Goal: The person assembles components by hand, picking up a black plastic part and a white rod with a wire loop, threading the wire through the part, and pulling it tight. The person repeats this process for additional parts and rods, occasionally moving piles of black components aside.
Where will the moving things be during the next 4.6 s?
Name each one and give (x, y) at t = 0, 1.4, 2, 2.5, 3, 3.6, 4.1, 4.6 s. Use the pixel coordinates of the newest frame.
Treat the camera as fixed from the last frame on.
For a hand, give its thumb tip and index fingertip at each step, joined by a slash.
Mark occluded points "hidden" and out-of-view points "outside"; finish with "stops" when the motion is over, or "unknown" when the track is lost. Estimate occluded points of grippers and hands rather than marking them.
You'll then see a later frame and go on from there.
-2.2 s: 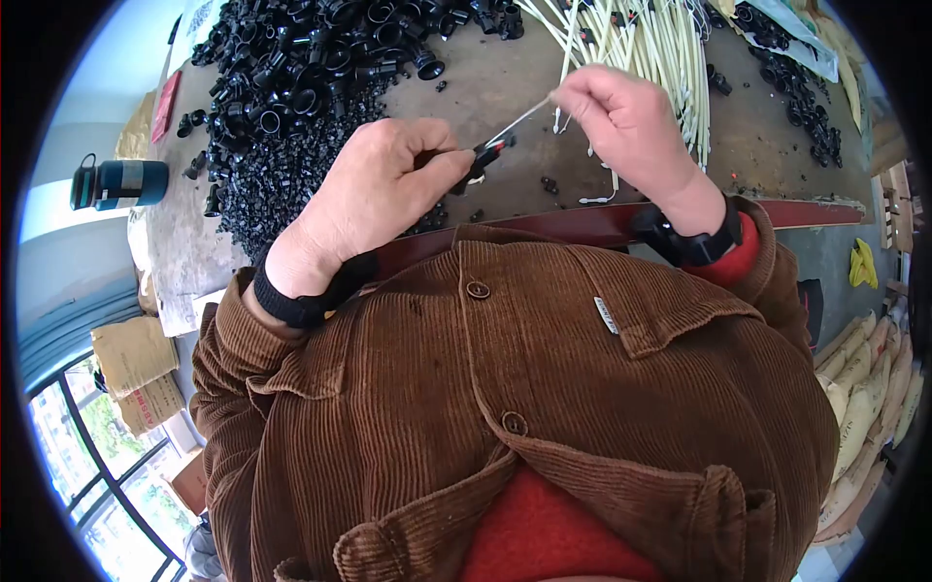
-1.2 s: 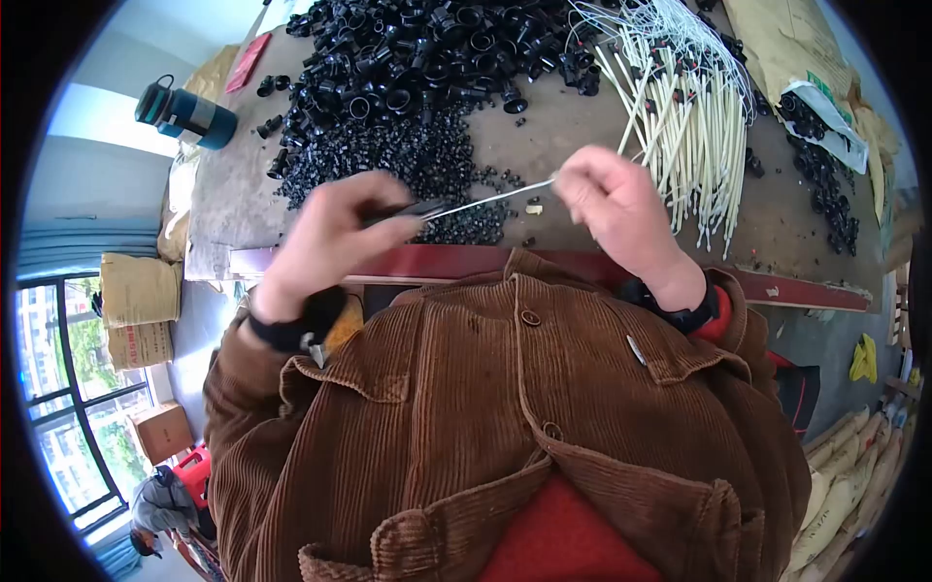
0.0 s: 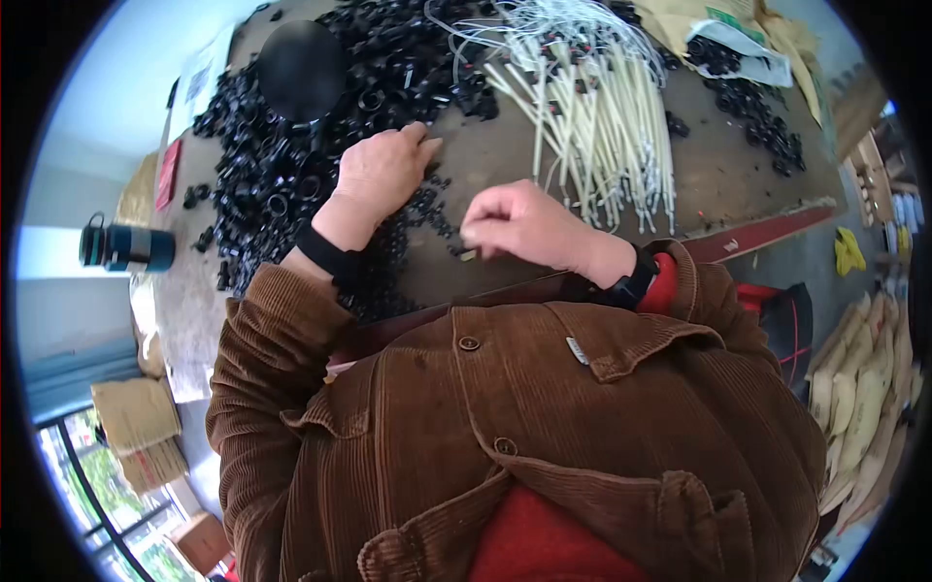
black plastic flared fitting: hidden (422, 253) (450, 224) (368, 175) (426, 233) (443, 263) (434, 264) (427, 263)
white rod with wire loop: hidden (510, 180) (442, 165) (383, 157) (438, 228) (468, 244) (458, 256) (448, 255)
left hand: (431, 149)/(425, 138) (434, 271)/(434, 245) (455, 250)/(459, 218) (365, 201)/(357, 183) (417, 243)/(423, 246) (440, 277)/(445, 258) (433, 285)/(435, 253) (426, 282)/(431, 248)
right hand: (469, 231)/(470, 232) (547, 137)/(541, 139) (454, 183)/(451, 173) (498, 203)/(495, 223) (456, 235)/(460, 236) (498, 235)/(496, 226) (469, 250)/(468, 249) (460, 248)/(458, 242)

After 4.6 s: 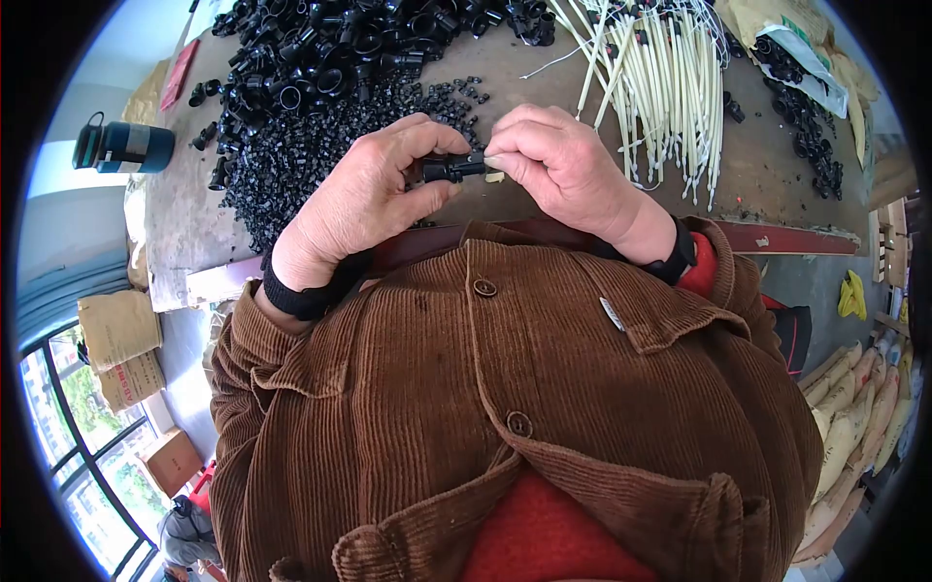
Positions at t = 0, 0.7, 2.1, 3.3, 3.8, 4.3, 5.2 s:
black plastic flared fitting: (454, 169) (469, 165) (490, 209) (551, 190) (529, 187) (510, 198) (526, 207)
white rod with wire loop: (481, 164) (488, 157) (499, 196) (491, 227) (483, 229) (467, 241) (476, 242)
left hand: (449, 191)/(463, 153) (459, 165)/(462, 146) (472, 187)/(468, 177) (487, 152)/(485, 141) (526, 123)/(526, 123) (509, 145)/(511, 147) (489, 185)/(483, 207)
right hand: (496, 159)/(495, 153) (488, 166)/(473, 102) (508, 217)/(491, 170) (556, 161)/(559, 168) (534, 149)/(526, 148) (514, 160)/(507, 158) (549, 170)/(541, 165)

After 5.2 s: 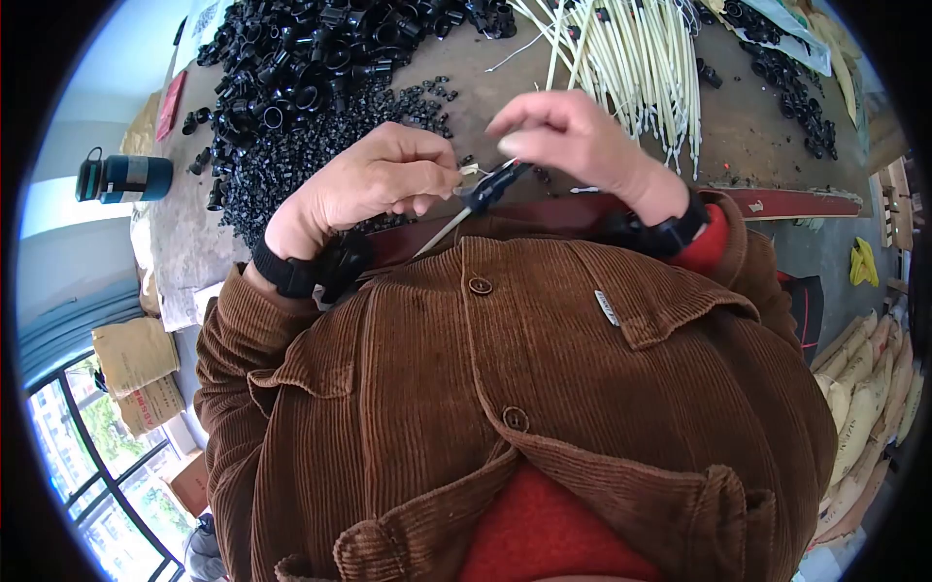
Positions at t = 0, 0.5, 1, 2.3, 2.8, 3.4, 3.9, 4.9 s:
black plastic flared fitting: (491, 191) (524, 172) (486, 159) hidden hidden hidden hidden hidden
white rod with wire loop: (446, 230) (448, 228) (406, 238) hidden hidden hidden hidden hidden
pile of large black plastic fittings: (332, 51) (332, 51) (332, 51) (345, 20) (320, 29) (346, 37) (370, 46) (369, 19)
left hand: (450, 173)/(448, 195) (520, 167)/(504, 189) (490, 176)/(490, 168) (334, 69)/(304, 15) (333, 75)/(296, 26) (230, 163)/(232, 147) (295, 58)/(291, 55) (509, 138)/(506, 120)
right hand: (510, 153)/(503, 149) (559, 26)/(542, 42) (556, 27)/(536, 46) (594, 60)/(604, 70) (598, 62)/(607, 73) (598, 61)/(607, 72) (593, 60)/(603, 71) (601, 58)/(611, 71)

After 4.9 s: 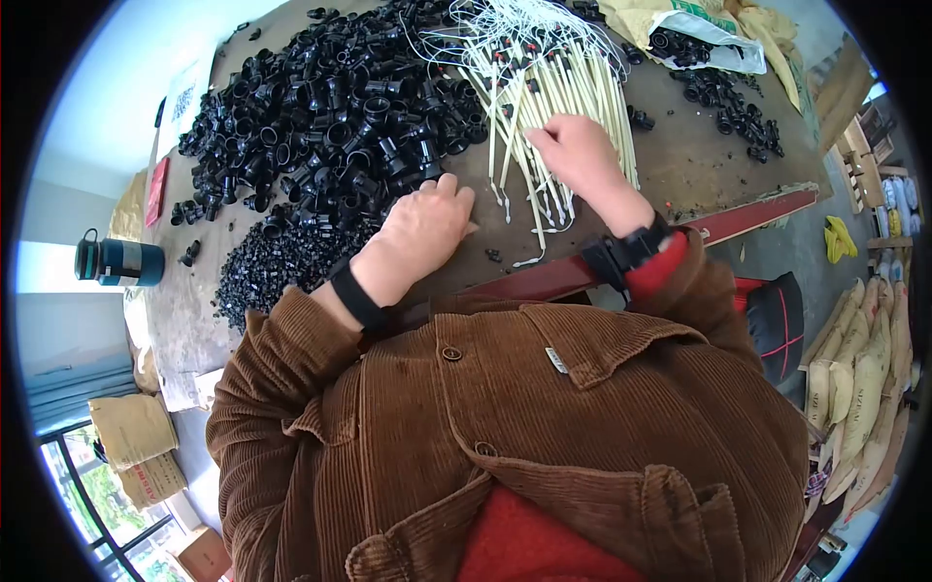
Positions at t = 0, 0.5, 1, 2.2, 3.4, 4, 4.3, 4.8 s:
black plastic flared fitting: hidden (384, 219) (376, 258) (382, 211) (411, 262) (387, 280) (392, 280) (398, 274)
white rod with wire loop: hidden (544, 156) (457, 185) (400, 193) (437, 246) (415, 272) (409, 276) (419, 262)
left hand: (459, 226)/(455, 210) (389, 228)/(389, 208) (355, 237)/(367, 241) (378, 229)/(373, 206) (400, 262)/(409, 258) (398, 305)/(408, 277) (404, 299)/(415, 269) (415, 282)/(413, 253)
right hand: (532, 135)/(544, 143) (540, 127)/(539, 135) (478, 161)/(468, 163) (446, 206)/(444, 222) (450, 241)/(452, 233) (429, 269)/(429, 262) (425, 276)/(423, 269) (426, 270)/(388, 210)

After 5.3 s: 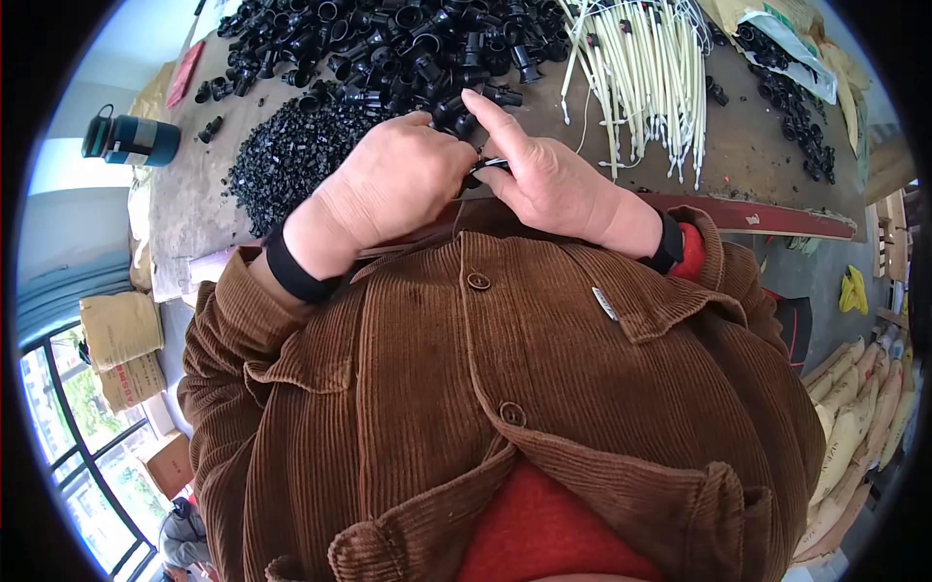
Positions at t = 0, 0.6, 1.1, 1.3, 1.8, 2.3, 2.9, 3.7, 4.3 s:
black plastic flared fitting: (476, 173) (476, 203) (547, 153) (550, 159) (552, 159) (541, 175) (504, 170) (501, 186) (524, 151)
white rod with wire loop: (488, 164) (472, 184) (505, 157) (507, 155) (508, 171) (464, 189) (433, 221) (419, 241) (455, 203)
left hand: (462, 173)/(468, 161) (462, 170)/(471, 186) (482, 160)/(480, 150) (496, 157)/(488, 149) (479, 155)/(473, 153) (450, 108)/(459, 107) (505, 125)/(512, 95) (517, 152)/(492, 154) (534, 144)/(504, 171)
right hand: (492, 178)/(472, 95) (500, 191)/(491, 188) (559, 129)/(555, 132) (558, 137)/(555, 138) (559, 136)/(555, 140) (548, 148)/(545, 152) (508, 146)/(499, 141) (512, 168)/(511, 167) (568, 63)/(562, 65)

